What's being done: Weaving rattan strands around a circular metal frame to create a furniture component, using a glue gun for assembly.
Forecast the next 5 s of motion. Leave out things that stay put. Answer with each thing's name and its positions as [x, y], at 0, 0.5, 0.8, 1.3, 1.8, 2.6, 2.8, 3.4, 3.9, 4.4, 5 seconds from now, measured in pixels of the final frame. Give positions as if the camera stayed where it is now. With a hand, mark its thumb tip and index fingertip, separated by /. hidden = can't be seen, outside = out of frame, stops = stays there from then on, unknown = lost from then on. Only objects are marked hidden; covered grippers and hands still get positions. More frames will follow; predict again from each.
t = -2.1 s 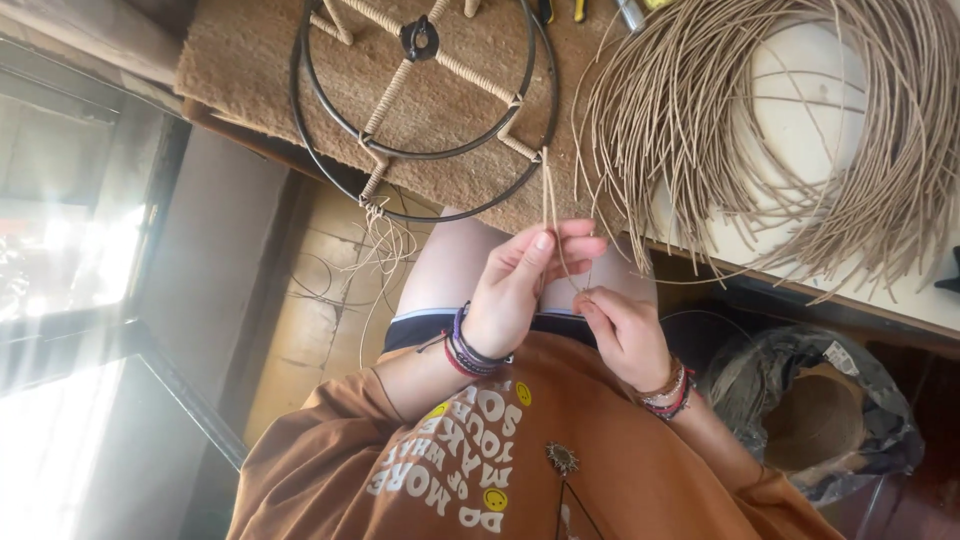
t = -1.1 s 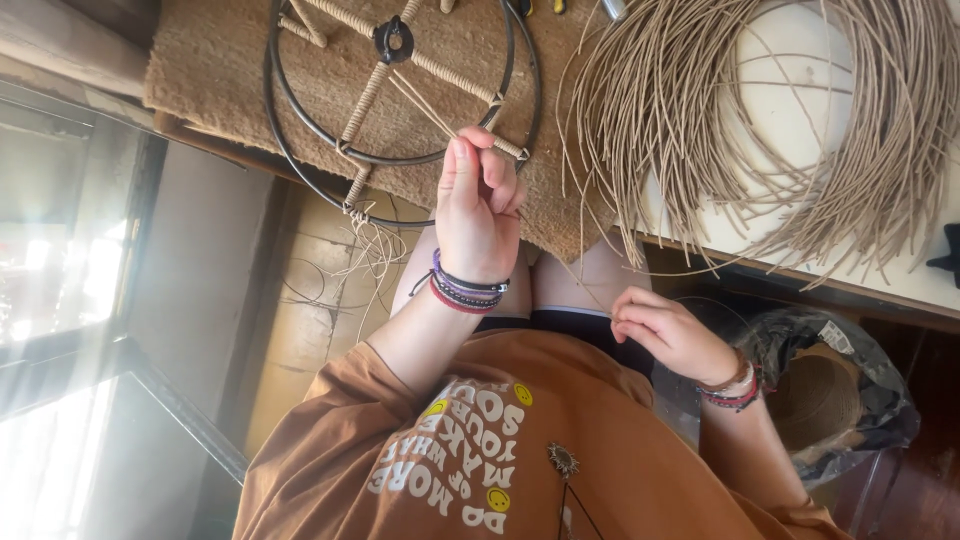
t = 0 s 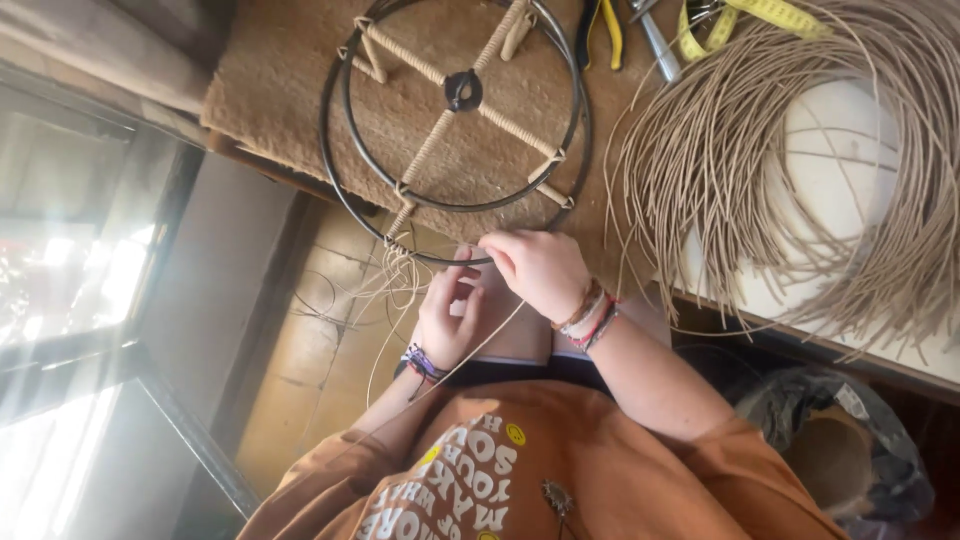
rattan strand: [495, 330] [526, 346] [534, 290] [527, 265] [505, 278] [476, 273] [475, 271] [472, 275] [477, 273] [473, 266] [442, 275]
left hand: [479, 287]/[463, 245] [502, 310]/[500, 317] [517, 268]/[517, 272] [490, 242]/[487, 206] [485, 325]/[510, 297] [373, 218]/[396, 265] [367, 217]/[391, 264] [344, 224]/[377, 268] [436, 284]/[450, 310] [466, 263]/[491, 294] [454, 267]/[456, 261]
right hand: [492, 249]/[488, 249] [527, 282]/[513, 276] [527, 287]/[529, 286] [532, 271]/[526, 271] [518, 290]/[507, 287] [489, 277]/[505, 318] [492, 281]/[510, 321] [487, 292]/[501, 324] [481, 302]/[465, 312] [488, 270]/[488, 247] [488, 264]/[501, 254]

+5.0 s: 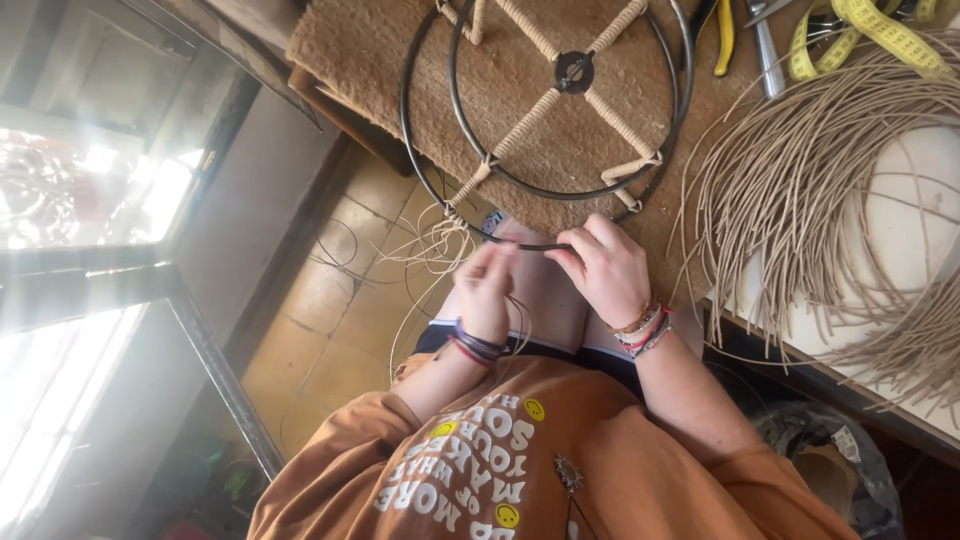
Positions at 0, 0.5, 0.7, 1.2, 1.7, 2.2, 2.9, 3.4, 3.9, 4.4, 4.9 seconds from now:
rattan strand: [498, 252] [450, 240] [486, 250] hidden hidden hidden hidden hidden hidden hidden hidden
rattan strand: hidden hidden hidden hidden outside [716, 293] [646, 286] [658, 352] [676, 328] [683, 329] [686, 379]
circular metal frame: [573, 73] [571, 69] [564, 54] stops
left hand: [511, 246]/[515, 241] [451, 228]/[443, 227] [495, 252]/[475, 245] [721, 337]/[719, 338] [760, 335]/[759, 340] [679, 196]/[711, 221] [626, 305]/[643, 325] [556, 291]/[568, 290] [644, 322]/[657, 315] [663, 316]/[674, 316] [631, 212]/[629, 244]
right hand: [548, 250]/[561, 242] [555, 247]/[564, 240] [624, 263]/[624, 250] [928, 237]/[940, 198] outside [833, 334]/[833, 330] [758, 327]/[702, 305] [809, 314]/[789, 314] [709, 324]/[689, 329] [702, 335]/[687, 336] [725, 290]/[701, 290]

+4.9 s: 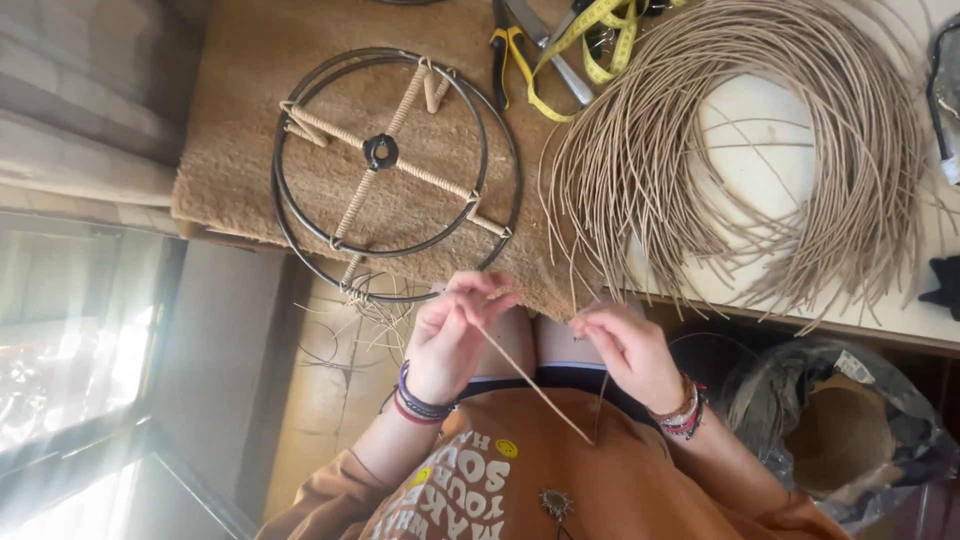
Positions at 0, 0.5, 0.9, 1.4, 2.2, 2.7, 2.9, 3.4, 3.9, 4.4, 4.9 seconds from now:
rattan strand: [578, 428] [594, 403] [537, 321] [518, 345] [529, 419] [524, 416] [515, 390] [473, 332] [446, 357] [438, 354] [441, 339]
left hand: [462, 304]/[478, 327] [532, 302]/[549, 289] [459, 286]/[479, 296] [350, 287]/[374, 280] [444, 360]/[448, 338] [442, 335]/[429, 324] [459, 357]/[465, 363] [453, 315]/[453, 317] [386, 418]/[381, 337] [386, 377]/[424, 389] [332, 330]/[358, 356]
right hand: [591, 321]/[574, 328] [583, 339]/[571, 343] [613, 333]/[601, 339] [619, 380]/[618, 389] [459, 332]/[440, 310] [451, 324]/[440, 294] [498, 344]/[476, 335] [473, 331]/[471, 311] [473, 358]/[463, 359] [456, 356]/[453, 348] [465, 339]/[488, 347]

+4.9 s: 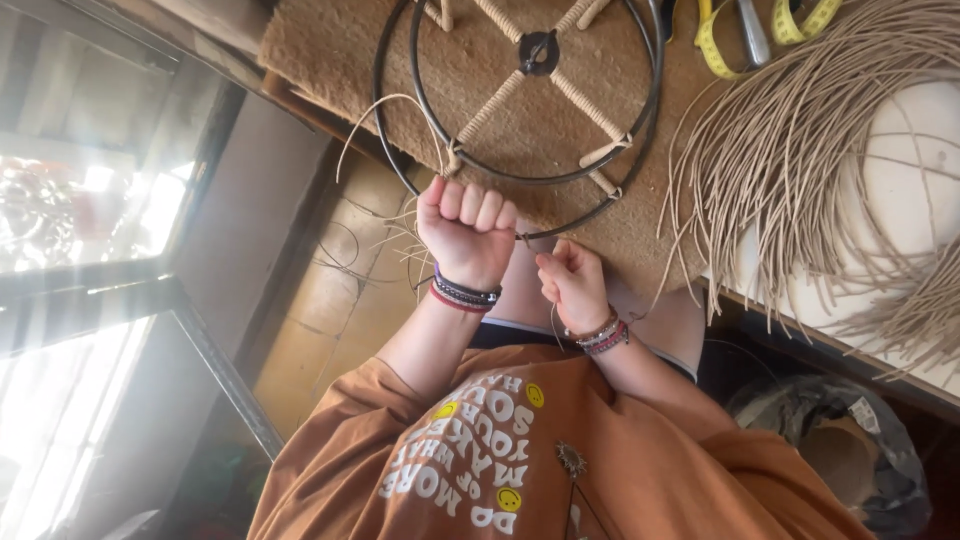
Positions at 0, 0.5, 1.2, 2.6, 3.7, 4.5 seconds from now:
rattan strand: [525, 239] [520, 244] [520, 234] [444, 235] hidden hidden
circular metal frame: [538, 54] [538, 54] [530, 46] [559, 65] [584, 37] [584, 37]
left hand: [435, 180]/[445, 221] [402, 199]/[433, 250] [513, 223]/[535, 245] [417, 249]/[413, 262] [759, 273]/[759, 267] [743, 242]/[753, 247]
right hand: [538, 253]/[558, 269] [528, 263]/[532, 267] [538, 245]/[542, 213] [548, 248]/[548, 233] [889, 92]/[873, 79] [923, 44]/[938, 39]

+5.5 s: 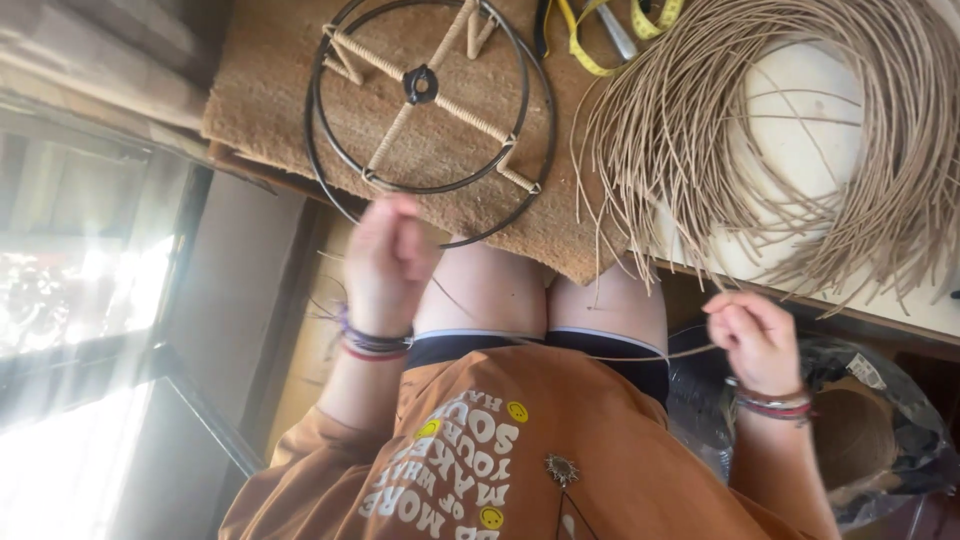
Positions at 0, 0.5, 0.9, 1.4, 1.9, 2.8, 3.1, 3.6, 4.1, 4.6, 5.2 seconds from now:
rattan strand: [570, 353] [541, 309] [511, 278] [511, 276] [510, 334] [519, 282] [516, 277] [502, 261] [471, 273] stops
left hand: [382, 201]/[410, 210] [486, 232]/[520, 215] [331, 175]/[354, 173] [311, 201]/[330, 196] [459, 282]/[451, 246] [533, 320]/[541, 312] [509, 251]/[511, 243] [498, 235]/[497, 207] [462, 318]/[472, 289] [341, 229]/[372, 267] [329, 231]/[363, 274]
right hand: [728, 304]/[710, 303] [589, 327]/[576, 326] [619, 310]/[597, 317] [597, 313]/[593, 320] [475, 247]/[456, 239] [535, 291]/[511, 278] [511, 294]/[520, 294] [512, 278]/[505, 276] [491, 284]/[480, 277] [487, 279]/[504, 291] [487, 271]/[504, 282]

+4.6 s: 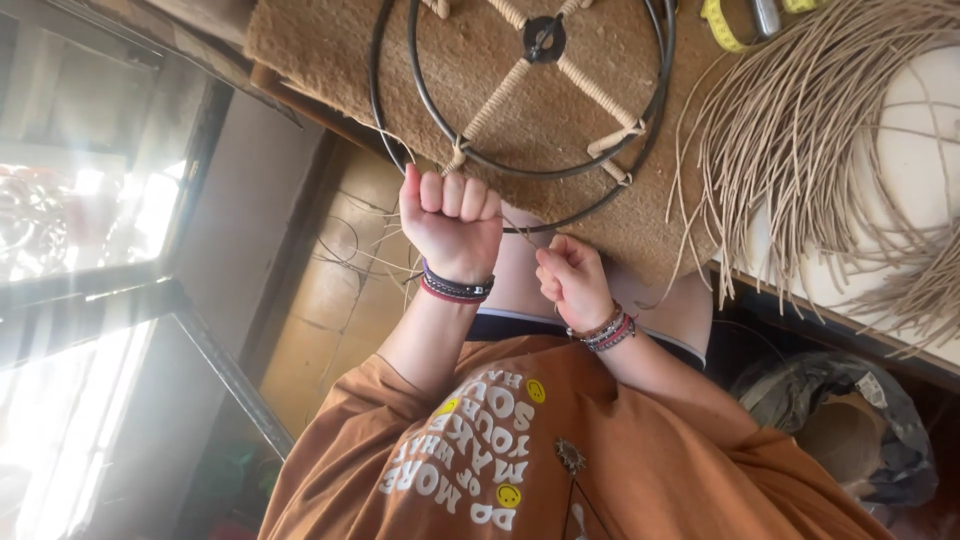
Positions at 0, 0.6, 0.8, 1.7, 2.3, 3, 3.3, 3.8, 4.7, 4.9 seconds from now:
rattan strand: [528, 231] [526, 233] [520, 244] [516, 227] [469, 225] hidden hidden hidden hidden hidden
rattan strand: hidden hidden hidden hidden hidden hidden [857, 9] [772, 147] [630, 326] [607, 281]
circular metal frame: [543, 40] [543, 40] [543, 40] [533, 34] [547, 42] [520, 23] stops
left hand: [405, 166]/[429, 215] [395, 167]/[420, 220] [418, 260]/[442, 315] [500, 223]/[519, 262] [462, 220]/[475, 216] [532, 279]/[535, 276] [665, 285]/[668, 274] [675, 214]/[705, 212] [620, 273]/[641, 256] [556, 183]/[584, 211]
right hand: [538, 249]/[553, 265] [535, 241]/[551, 255] [525, 250]/[528, 273] [527, 218]/[550, 212] [536, 227]/[558, 223] [819, 148]/[814, 142] [868, 23]/[858, 10] [791, 107]/[778, 104] [665, 274]/[648, 300] [634, 310]/[629, 334]

